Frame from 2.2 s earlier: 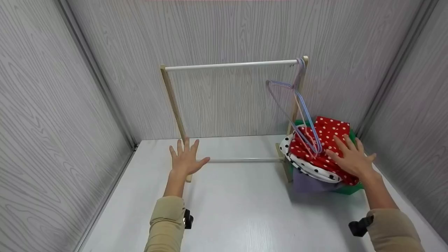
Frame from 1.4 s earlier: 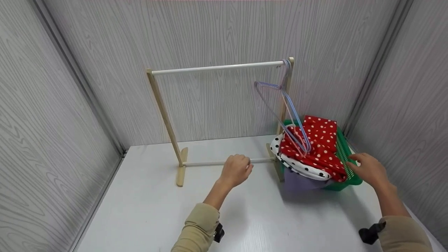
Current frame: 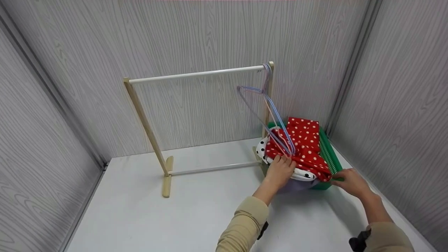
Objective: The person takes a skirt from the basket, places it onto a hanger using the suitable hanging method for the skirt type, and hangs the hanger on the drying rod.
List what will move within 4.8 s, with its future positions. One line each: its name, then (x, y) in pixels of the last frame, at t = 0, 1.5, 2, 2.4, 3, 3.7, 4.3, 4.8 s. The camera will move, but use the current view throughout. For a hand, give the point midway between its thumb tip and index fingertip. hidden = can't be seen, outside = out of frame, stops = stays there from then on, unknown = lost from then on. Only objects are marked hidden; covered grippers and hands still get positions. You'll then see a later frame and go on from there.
red polka-dot skirt: (302, 148) (302, 151) (297, 156) (298, 157) (298, 153) (298, 153) (293, 157) (284, 160)
left hand: (288, 162) (287, 169) (272, 173) (286, 174) (315, 178) (312, 180) (297, 178) (272, 180)

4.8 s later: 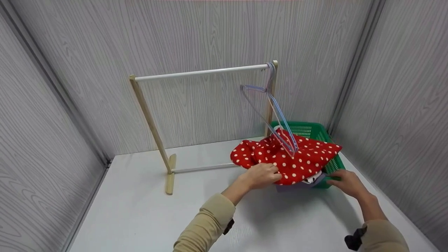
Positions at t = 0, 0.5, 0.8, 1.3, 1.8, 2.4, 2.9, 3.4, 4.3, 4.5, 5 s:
red polka-dot skirt: (287, 158) (277, 160) (268, 160) (247, 163) (229, 176) (227, 177) (226, 178) (226, 177) (225, 182) (226, 183) (229, 181)
left hand: (275, 177) (252, 175) (238, 175) (211, 180) (198, 191) (192, 195) (197, 191) (196, 182) (214, 178) (216, 180) (204, 185)
right hand: (324, 176) (324, 176) (324, 176) (324, 176) (324, 176) (324, 176) (330, 172) (312, 175) (221, 170) (222, 172) (227, 157)

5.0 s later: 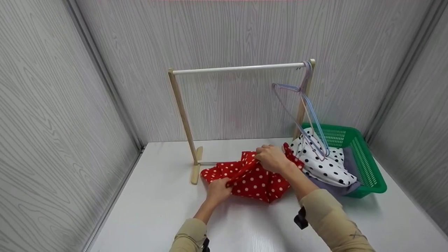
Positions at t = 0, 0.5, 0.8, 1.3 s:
red polka-dot skirt: (255, 180) (264, 173) (263, 168) (256, 164)
left hand: (229, 181) (219, 184) (211, 181) (195, 153)
right hand: (255, 155) (268, 138) (275, 130) (281, 131)

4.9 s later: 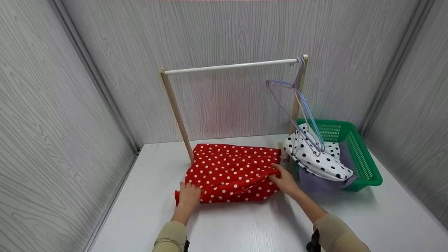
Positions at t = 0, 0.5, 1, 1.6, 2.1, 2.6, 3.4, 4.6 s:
red polka-dot skirt: (232, 173) (232, 174) (236, 178) (236, 177) (236, 177) (239, 178) (238, 180) (233, 177)
left hand: (195, 191) (194, 190) (205, 194) (214, 197) (213, 197) (215, 201) (209, 200) (201, 194)
right hand: (268, 167) (269, 184) (263, 202) (259, 192) (259, 183) (268, 189) (265, 192) (261, 186)

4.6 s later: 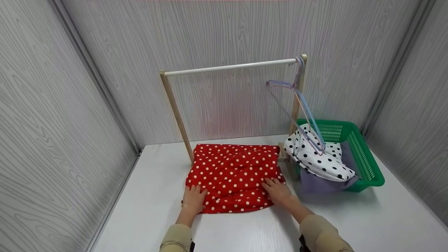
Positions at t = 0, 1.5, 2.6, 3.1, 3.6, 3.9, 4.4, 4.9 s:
pink clothes hanger: (300, 110) (300, 110) (300, 108) (299, 106) (293, 105) (289, 106) (286, 101) (282, 114)
left hand: (203, 195) (236, 205) (228, 204) (228, 205) (228, 205) (228, 206) (228, 207) (234, 206)
right hand: (262, 187) (260, 185) (301, 115) (303, 108) (297, 113) (290, 113) (283, 102) (276, 115)

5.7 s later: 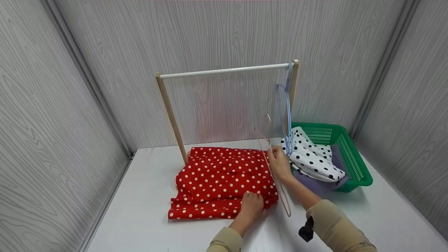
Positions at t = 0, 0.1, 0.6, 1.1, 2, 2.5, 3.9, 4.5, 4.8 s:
red polka-dot skirt: (225, 183) (225, 183) (225, 183) (223, 183) (219, 180) (211, 178) (222, 183) stops
pink clothes hanger: (272, 157) (272, 158) (274, 161) (280, 170) (283, 174) (281, 177) (265, 179) stops
left hand: (259, 201) (259, 200) (256, 194) (252, 194) (245, 181) (234, 166) (258, 198) (252, 204) (254, 204)
right hand: (266, 147) (267, 148) (269, 148) (274, 151) (274, 155) (273, 155) (261, 162) stops

